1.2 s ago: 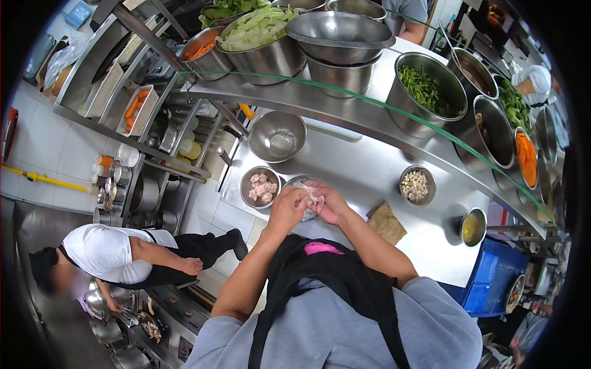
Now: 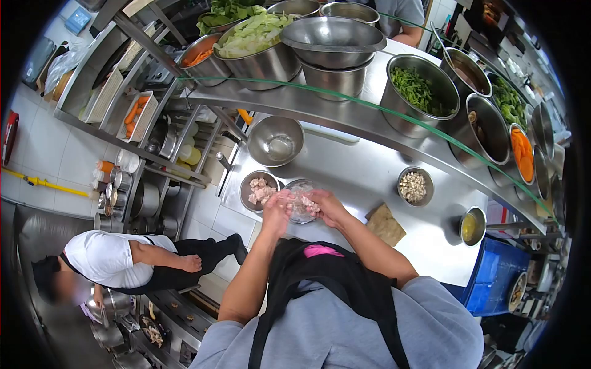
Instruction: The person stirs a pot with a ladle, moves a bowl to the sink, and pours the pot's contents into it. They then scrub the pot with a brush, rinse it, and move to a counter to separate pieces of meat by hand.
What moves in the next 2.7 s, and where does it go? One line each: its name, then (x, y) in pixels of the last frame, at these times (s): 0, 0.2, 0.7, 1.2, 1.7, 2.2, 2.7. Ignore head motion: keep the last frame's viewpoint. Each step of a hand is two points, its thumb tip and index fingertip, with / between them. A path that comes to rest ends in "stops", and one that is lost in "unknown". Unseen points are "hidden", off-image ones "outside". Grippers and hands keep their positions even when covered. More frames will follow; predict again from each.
piece of raw pink meat: hidden (280, 208) (273, 198) (268, 190) hidden hidden hidden
left hand: (288, 197)/(290, 190) (279, 193)/(281, 191) (300, 199)/(301, 194) (265, 189)/(265, 184) (300, 201)/(306, 187) (295, 199)/(297, 192) (283, 197)/(284, 190)

